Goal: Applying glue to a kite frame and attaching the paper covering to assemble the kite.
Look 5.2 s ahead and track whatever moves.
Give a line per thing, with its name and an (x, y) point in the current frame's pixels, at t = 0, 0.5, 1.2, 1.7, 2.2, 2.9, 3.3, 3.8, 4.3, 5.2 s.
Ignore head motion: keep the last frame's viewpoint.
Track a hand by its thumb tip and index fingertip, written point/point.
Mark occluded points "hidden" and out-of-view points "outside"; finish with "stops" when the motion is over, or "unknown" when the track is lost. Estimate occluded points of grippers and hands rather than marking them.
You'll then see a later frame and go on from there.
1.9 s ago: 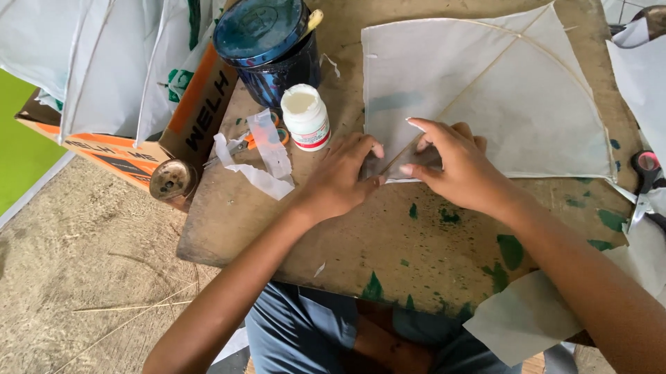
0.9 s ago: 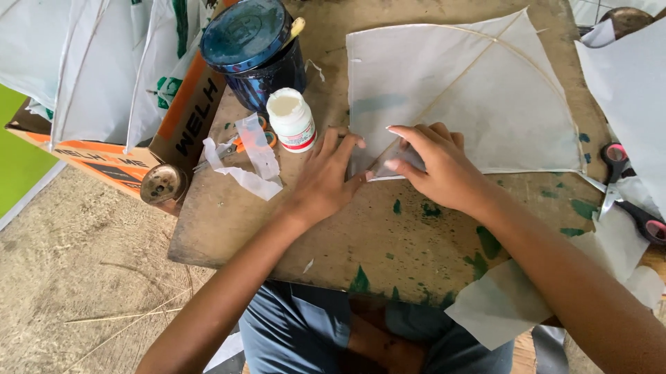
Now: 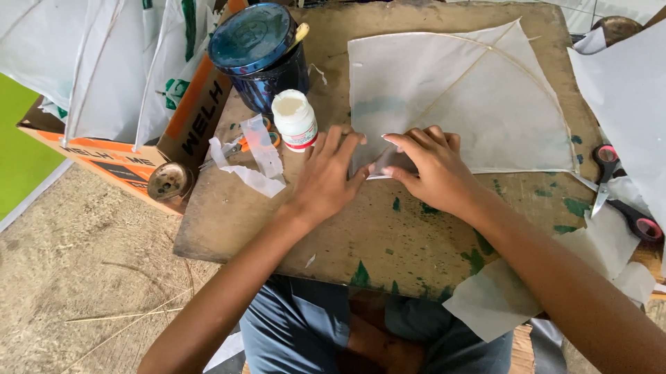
white paper kite with bamboo frame: (455, 104) (454, 105) (431, 99) (439, 99) (455, 104) (453, 93) stops
small white glue jar with red label: (295, 121) (295, 121) (295, 121) (295, 121) (295, 121) (300, 117) (321, 141) (334, 146) (338, 152) (339, 157)
left hand: (365, 168)/(364, 143) (355, 165)/(359, 150) (385, 195)/(395, 169) (343, 175)/(350, 155) (313, 162)/(316, 145) (263, 107)/(275, 99) (292, 99)/(324, 96) (319, 123)/(337, 94) (330, 129)/(336, 96) (310, 125)/(343, 106)
right hand: (389, 168)/(389, 141) (392, 166)/(386, 140) (417, 151)/(407, 122) (402, 183)/(388, 145) (403, 175)/(383, 135) (305, 151)/(293, 107) (339, 172)/(325, 132) (351, 183)/(335, 155) (357, 201)/(347, 173) (343, 210)/(341, 170)

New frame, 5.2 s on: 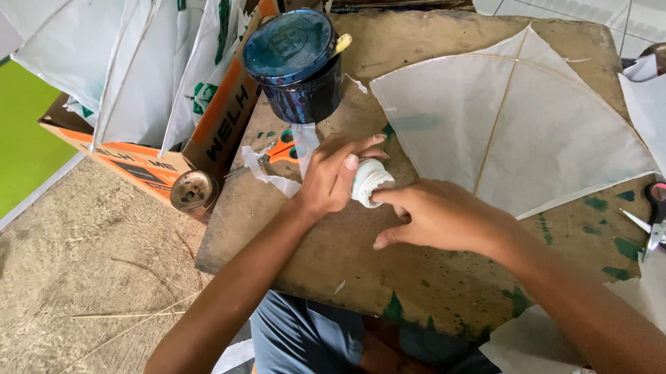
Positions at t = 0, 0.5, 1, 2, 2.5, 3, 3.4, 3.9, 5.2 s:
white paper kite with bamboo frame: (503, 123) (503, 123) (503, 123) (503, 123) (501, 128) (514, 146) stops
small white glue jar with red label: (368, 181) (366, 178) (369, 182) (349, 157) (273, 138) stops
left hand: (349, 153)/(383, 133) (341, 151)/(377, 134) (351, 159)/(382, 139) (310, 135)/(348, 114) (407, 224)/(424, 182) (351, 148)/(358, 132) (360, 138)/(363, 116) (351, 141)/(356, 116) (358, 148)/(368, 121)
right hand: (375, 242)/(371, 196) (378, 244)/(369, 191) (374, 247)/(369, 197) (378, 204)/(371, 172) (418, 169)/(415, 136) (438, 204)/(432, 157) (395, 169)/(391, 130) (374, 154)/(376, 120) (375, 150)/(379, 128)

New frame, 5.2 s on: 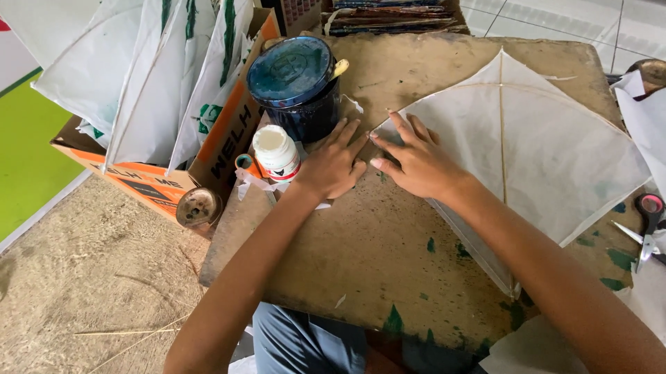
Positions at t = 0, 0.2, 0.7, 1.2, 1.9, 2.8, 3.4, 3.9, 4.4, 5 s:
small white glue jar with red label: (276, 153) (276, 153) (276, 153) (276, 153) (276, 153) (276, 153) (275, 151) (275, 149) (332, 156) (386, 169)
left hand: (359, 162)/(367, 136) (364, 162)/(367, 137) (374, 160)/(368, 134) (371, 163)/(383, 136) (372, 166)/(385, 146) (374, 151)/(383, 123) (300, 129)/(305, 113) (243, 131)/(259, 116) (315, 126)/(332, 116) (382, 149)/(390, 131)
right hand: (375, 164)/(379, 143) (376, 168)/(384, 148) (401, 176)/(398, 135) (399, 189)/(396, 151) (394, 203)/(399, 168) (423, 203)/(416, 161) (349, 166)/(315, 131) (283, 168)/(267, 143) (350, 207)/(331, 171) (395, 227)/(383, 185)

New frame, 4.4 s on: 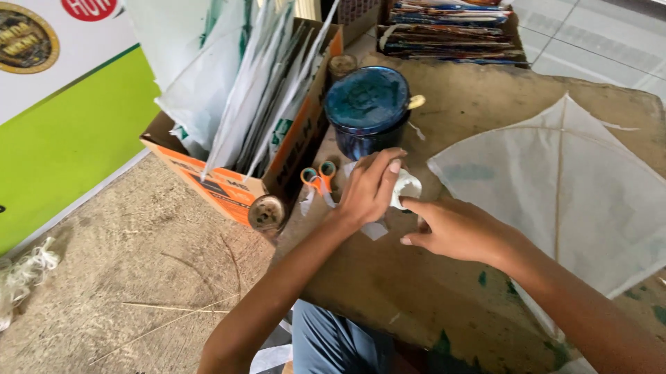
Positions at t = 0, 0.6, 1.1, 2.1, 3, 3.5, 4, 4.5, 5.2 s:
small white glue jar with red label: (403, 189) (451, 206) (454, 214) (421, 183) (401, 175) stops
left hand: (393, 162)/(408, 153) (453, 190)/(461, 173) (456, 201)/(463, 183) (397, 159)/(409, 142) (447, 211)/(466, 195) (449, 215)/(455, 200) (445, 213)/(455, 200) (442, 215)/(453, 200) (439, 214)/(454, 198)
right hand: (412, 236)/(395, 198) (454, 261)/(442, 217) (450, 265)/(438, 225) (498, 227)/(487, 190) (472, 249)/(468, 219) (479, 272)/(476, 238) (485, 257)/(482, 213) (485, 276)/(475, 234) (464, 260)/(463, 217)

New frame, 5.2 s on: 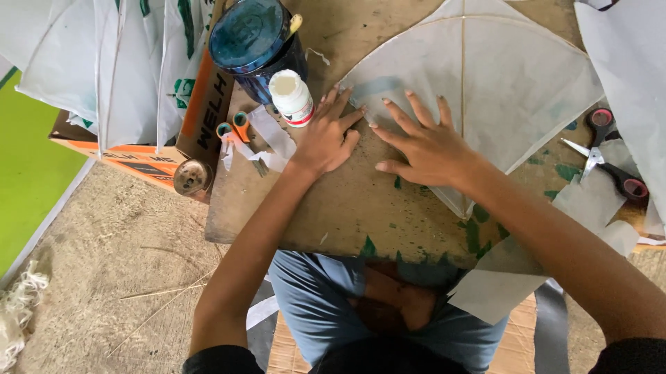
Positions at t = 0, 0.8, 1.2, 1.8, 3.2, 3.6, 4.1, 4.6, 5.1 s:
small white glue jar with red label: (291, 99) (291, 99) (291, 99) (291, 99) (293, 96) (325, 101) (331, 104) (327, 104) (325, 98)
left hand: (352, 131)/(366, 112) (362, 124)/(365, 112) (363, 102)/(361, 101) (356, 94)/(358, 77) (271, 86)/(286, 76) (311, 80)/(331, 76) (318, 85)/(329, 68) (327, 89)/(323, 62) (309, 79)/(311, 57)
right hand: (376, 167)/(373, 128) (438, 226)/(432, 193) (433, 196)/(423, 155) (435, 194)/(423, 154) (316, 139)/(297, 111) (339, 139)/(332, 121) (338, 152)/(342, 132) (330, 156)/(343, 150) (326, 147)/(328, 120)

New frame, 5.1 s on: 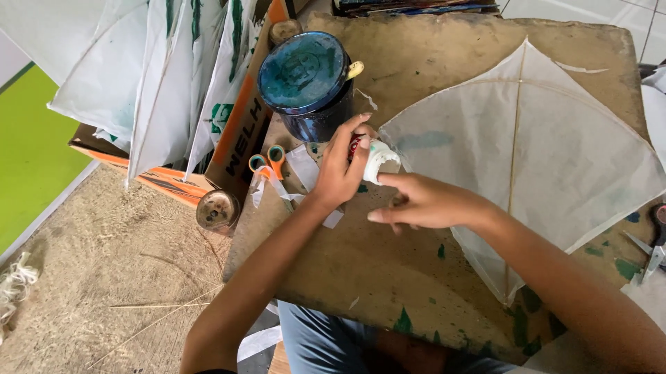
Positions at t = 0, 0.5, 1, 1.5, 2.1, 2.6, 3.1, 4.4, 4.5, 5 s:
small white glue jar with red label: (376, 159) (378, 159) (374, 157) (353, 153) stops
left hand: (363, 139)/(369, 117) (361, 139)/(369, 122) (355, 135)/(364, 117) (315, 148)/(318, 116) (432, 236)/(461, 211) (434, 243)/(458, 210) (460, 241)/(455, 202) (427, 226)/(452, 195) (426, 225)/(451, 192) (429, 223)/(468, 205)
right hand: (375, 218)/(374, 180) (376, 217)/(372, 179) (406, 202)/(394, 168) (476, 257)/(451, 209) (465, 296)/(464, 250) (462, 321)/(471, 264) (509, 368)/(502, 303) (451, 302)/(459, 250) (453, 316)/(464, 258) (500, 301)/(502, 264)

